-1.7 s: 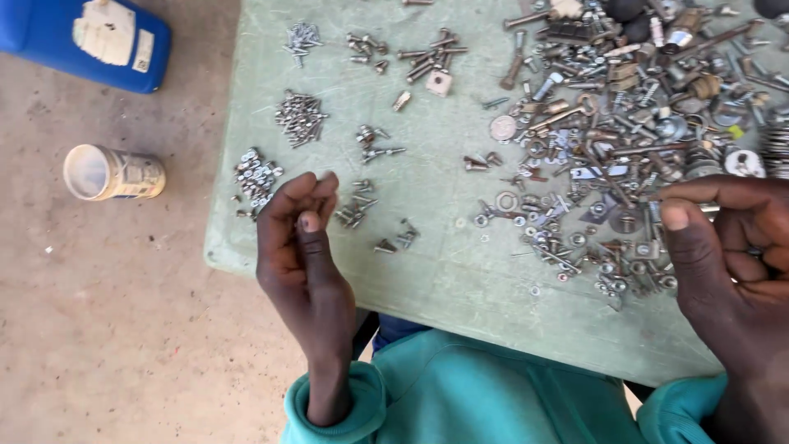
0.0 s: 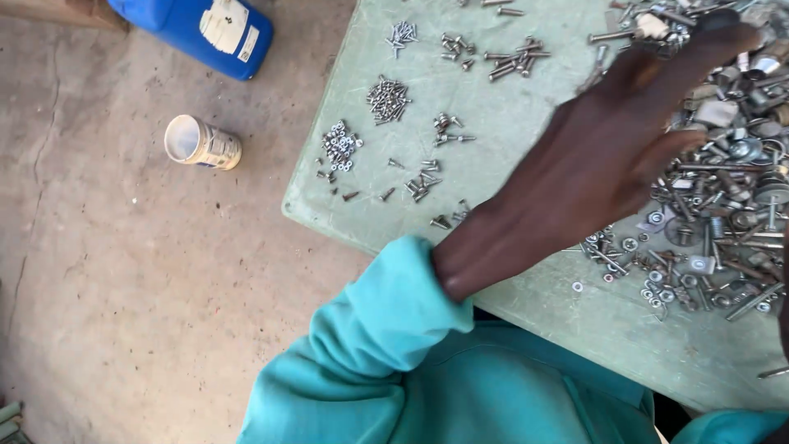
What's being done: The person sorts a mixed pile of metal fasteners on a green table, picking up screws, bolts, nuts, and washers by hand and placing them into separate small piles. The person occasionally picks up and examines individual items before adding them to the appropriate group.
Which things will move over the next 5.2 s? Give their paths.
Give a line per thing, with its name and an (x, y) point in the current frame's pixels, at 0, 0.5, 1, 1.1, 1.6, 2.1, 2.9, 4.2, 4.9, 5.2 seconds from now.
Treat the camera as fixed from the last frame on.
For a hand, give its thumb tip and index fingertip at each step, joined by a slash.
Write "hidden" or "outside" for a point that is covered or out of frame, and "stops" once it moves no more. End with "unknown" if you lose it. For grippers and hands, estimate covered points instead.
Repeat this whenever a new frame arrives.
small silver screw: hidden hidden outside (745, 248) (556, 226) (412, 209) (456, 233) hidden hidden hidden
left hand: (610, 142)/(659, 68) (363, 216)/(369, 196) (403, 193)/(401, 159) (411, 194)/(407, 159) (583, 211)/(633, 210) (413, 214)/(432, 190) (464, 246)/(462, 196) (518, 225)/(526, 208) (558, 200)/(566, 188) (490, 185)/(486, 182)

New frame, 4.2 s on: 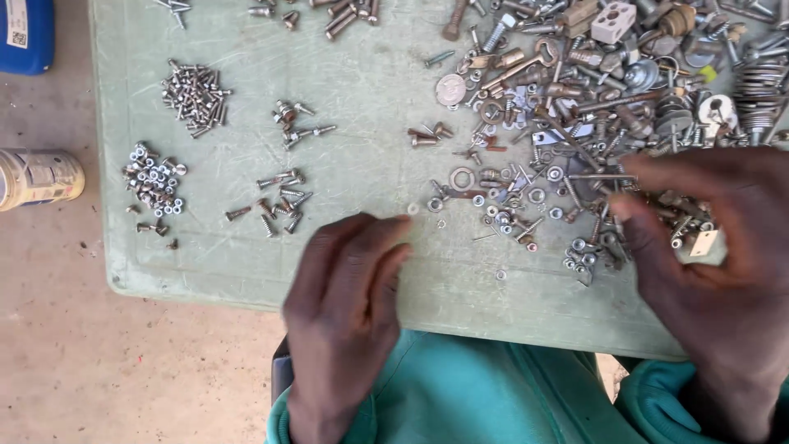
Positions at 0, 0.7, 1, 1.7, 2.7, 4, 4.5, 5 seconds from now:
silver Phillips-head screw: hidden hidden hidden hidden (638, 173) (611, 209) (586, 227) (583, 233)
short dark screw: (441, 130) (441, 130) (441, 130) (441, 130) (441, 130) (264, 259) (306, 257) (308, 258)
left hand: (401, 246)/(405, 222) (441, 194)/(446, 178) (348, 213)/(342, 207) (407, 155)/(414, 134) (398, 161)/(406, 137) (243, 285)/(251, 268) (293, 272)/(296, 264) (296, 264)/(302, 255)
right hand: (605, 194)/(622, 173) (567, 208)/(571, 188) (599, 189)/(608, 162) (513, 198)/(513, 174) (651, 211)/(647, 151) (626, 206)/(598, 188) (606, 225)/(574, 208) (600, 228)/(570, 214)

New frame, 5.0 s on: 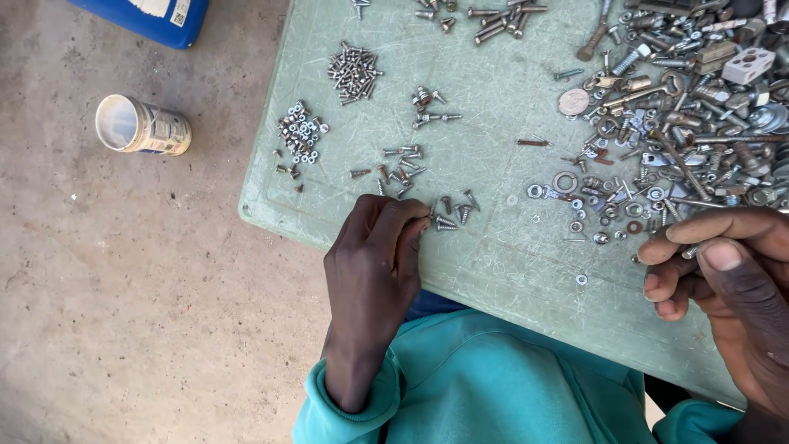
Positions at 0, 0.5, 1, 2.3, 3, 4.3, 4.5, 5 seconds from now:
short dark screw: (429, 215) (399, 181) hidden hidden hidden hidden hidden hidden
left hand: (417, 217)/(424, 210) (389, 186)/(396, 179) (440, 225)/(441, 195) (596, 250)/(605, 201) (654, 244)/(678, 204) (573, 209)/(594, 199) (504, 209)/(533, 181) (523, 214)/(535, 181)
right hand: (715, 247)/(679, 232) (707, 248)/(674, 220) (534, 260)/(506, 231) (684, 257)/(700, 215) outside (761, 232)/(771, 214) outside (781, 209)/outside

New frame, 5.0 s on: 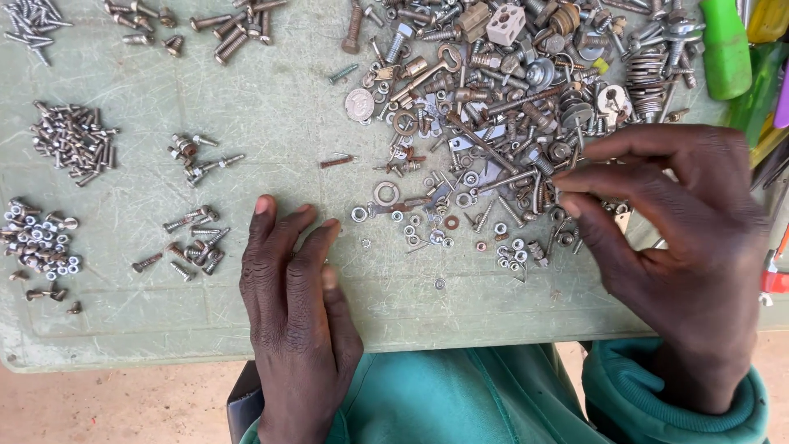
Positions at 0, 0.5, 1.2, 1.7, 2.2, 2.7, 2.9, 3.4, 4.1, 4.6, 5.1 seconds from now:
left hand: (324, 278)/(332, 228) (315, 270)/(332, 231) (256, 309)/(270, 256) (170, 401)/(252, 245) (305, 291)/(338, 249) (282, 268)/(287, 227) (298, 211)/(307, 173) (316, 234)/(344, 202) (456, 277)/(468, 258) (343, 269)/(353, 257) (309, 288)/(319, 277)
right hand: (558, 187)/(564, 172) (529, 190)/(541, 169) (518, 184)/(528, 162) (337, 301)/(340, 287) (536, 192)/(520, 171) (421, 227)/(411, 214) (442, 226)/(436, 216) (468, 215)/(453, 192) (498, 279)/(497, 280) (694, 121)/(649, 118) (489, 150)/(472, 117)

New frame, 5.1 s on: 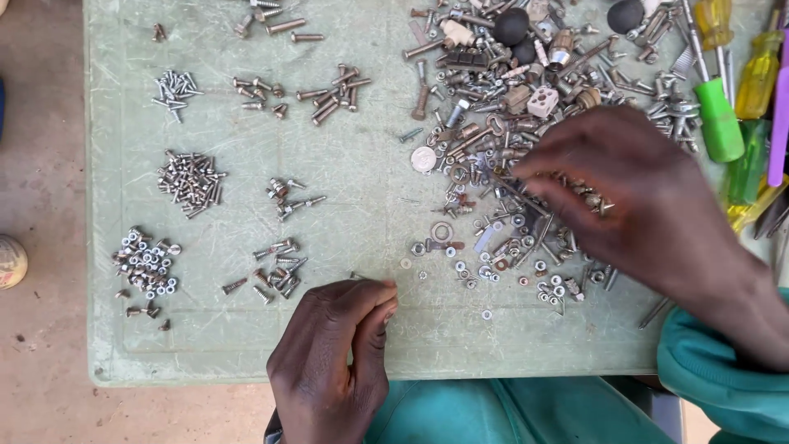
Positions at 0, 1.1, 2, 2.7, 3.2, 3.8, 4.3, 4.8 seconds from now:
flat pointed metal blade: hidden hidden hidden (519, 179) (519, 179) (514, 178) (507, 206) (505, 207)
left hand: (383, 301)/(390, 292) (457, 290)/(474, 262) (317, 293)/(318, 269) (504, 260)/(509, 249) (491, 284)/(467, 235) (501, 279)/(487, 230) (515, 280)/(480, 219) (525, 266)/(494, 208)
right hand: (524, 191)/(512, 165) (505, 280)/(492, 267) (615, 263)/(602, 223) (606, 226)/(592, 207) (567, 271)/(546, 240) (569, 228)/(536, 189) (576, 229)/(525, 208) (593, 195)/(531, 167)

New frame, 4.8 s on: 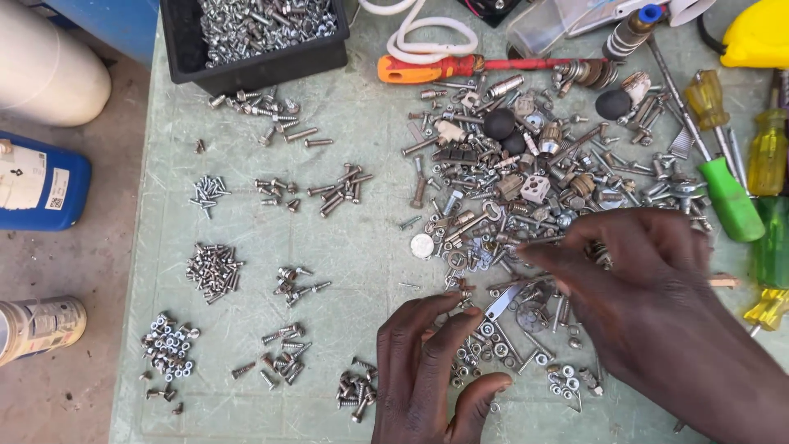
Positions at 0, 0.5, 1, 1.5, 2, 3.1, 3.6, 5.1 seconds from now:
left hand: (509, 372)/(478, 310) (505, 363)/(470, 299) (508, 351)/(475, 354) (504, 343)/(480, 356) (415, 317)/(444, 244) (256, 363)/(276, 343) (418, 364)/(427, 348) (467, 306)/(541, 308)
right hand: (590, 288)/(520, 263) (573, 283)/(490, 258) (608, 339)/(571, 306) (553, 308)/(563, 274) (516, 304)/(489, 280) unknown

